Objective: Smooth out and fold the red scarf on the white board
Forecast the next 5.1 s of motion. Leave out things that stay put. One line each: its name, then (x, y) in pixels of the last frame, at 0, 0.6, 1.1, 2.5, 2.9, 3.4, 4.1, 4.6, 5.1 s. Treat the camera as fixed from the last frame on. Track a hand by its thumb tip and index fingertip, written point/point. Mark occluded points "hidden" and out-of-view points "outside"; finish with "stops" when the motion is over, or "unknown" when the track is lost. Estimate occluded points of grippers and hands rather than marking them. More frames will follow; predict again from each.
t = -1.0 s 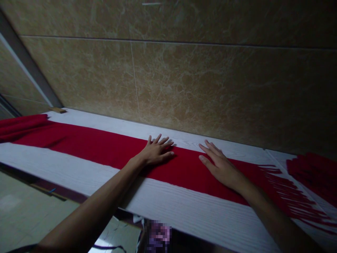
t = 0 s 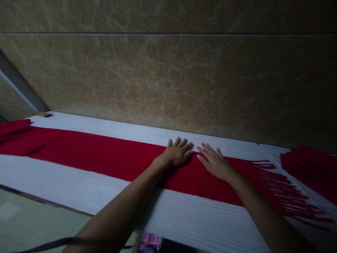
left hand: (192, 152)/(192, 145) (191, 152)/(192, 151) (190, 154)/(190, 152) (188, 152)/(189, 152) (189, 151)/(189, 151) (189, 152)/(189, 151) (189, 151)/(190, 149) (190, 146)/(192, 145) (193, 147)/(195, 145)
right hand: (197, 157)/(195, 148) (204, 153)/(199, 152) (203, 153)/(199, 154) (203, 154)/(198, 152) (204, 153)/(199, 152) (202, 155)/(197, 153) (199, 154)/(194, 149) (206, 148)/(200, 139) (201, 152)/(194, 142)

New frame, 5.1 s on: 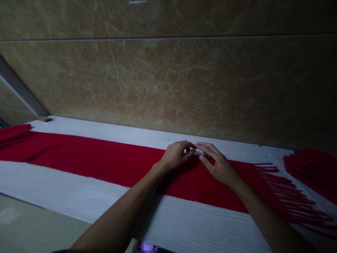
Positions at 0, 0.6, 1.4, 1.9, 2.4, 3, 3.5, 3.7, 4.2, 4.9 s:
left hand: (193, 150)/(195, 148) (191, 149)/(195, 148) (195, 144)/(193, 152) (194, 144)/(192, 153) (192, 149)/(192, 146) (195, 159)/(190, 147) (195, 157)/(190, 147) (196, 158)/(191, 147) stops
right hand: (201, 155)/(194, 146) (199, 157)/(192, 146) (198, 159)/(191, 147) (198, 160)/(191, 148) (195, 161)/(192, 147) (193, 164)/(195, 150) (198, 162)/(198, 151) (201, 160)/(200, 148) stops

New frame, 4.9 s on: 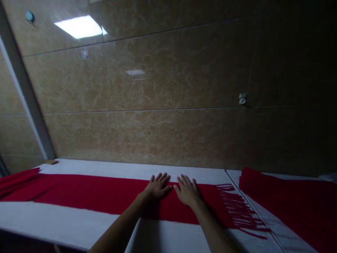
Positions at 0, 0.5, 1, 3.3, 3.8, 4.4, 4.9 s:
left hand: (172, 186)/(170, 177) (171, 187)/(169, 176) (171, 187)/(170, 177) (104, 175)/(92, 174) (104, 175)/(93, 174) stops
right hand: (175, 185)/(177, 178) (180, 182)/(181, 174) (194, 191)/(195, 182) (207, 187)/(209, 192) (204, 187)/(206, 193) (204, 188)/(205, 193) (203, 188)/(204, 190)

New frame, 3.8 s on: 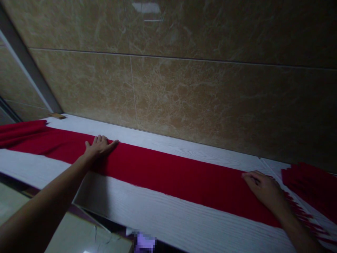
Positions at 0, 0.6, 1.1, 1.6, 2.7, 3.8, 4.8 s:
right hand: (244, 175)/(243, 181) (243, 176)/(240, 181) (242, 176)/(241, 177) (245, 175)/(245, 176) (242, 174)/(243, 176) (244, 171)/(244, 174) (201, 196)/(201, 174)

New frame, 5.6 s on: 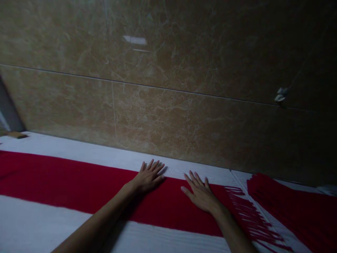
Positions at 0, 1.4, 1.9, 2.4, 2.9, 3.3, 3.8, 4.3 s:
long red fringed scarf: (100, 187) (100, 187) (100, 187) (100, 187) (100, 187) (97, 195) (93, 195) (101, 202)
left hand: (165, 176)/(165, 166) (164, 179)/(163, 168) (158, 184)/(160, 169) (173, 200)/(181, 184) (186, 206)/(192, 186) (185, 211)/(187, 183) (184, 209)/(183, 186) (184, 201)/(184, 197)
right hand: (181, 186)/(185, 174) (189, 184)/(191, 174) (204, 189)/(204, 175) (224, 215)/(208, 184) (224, 219)/(207, 185) (227, 222)/(212, 191) (227, 216)/(218, 202) (230, 215)/(229, 210)

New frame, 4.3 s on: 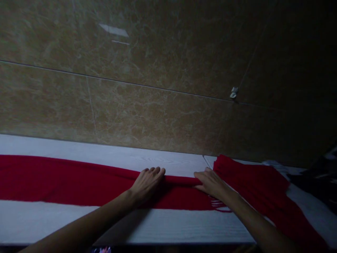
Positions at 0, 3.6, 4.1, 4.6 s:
long red fringed scarf: (82, 183) (93, 197) (95, 197) (80, 189)
right hand: (197, 187)/(196, 183) (222, 204)/(209, 196) (220, 205)/(206, 194) (224, 210)/(208, 199)

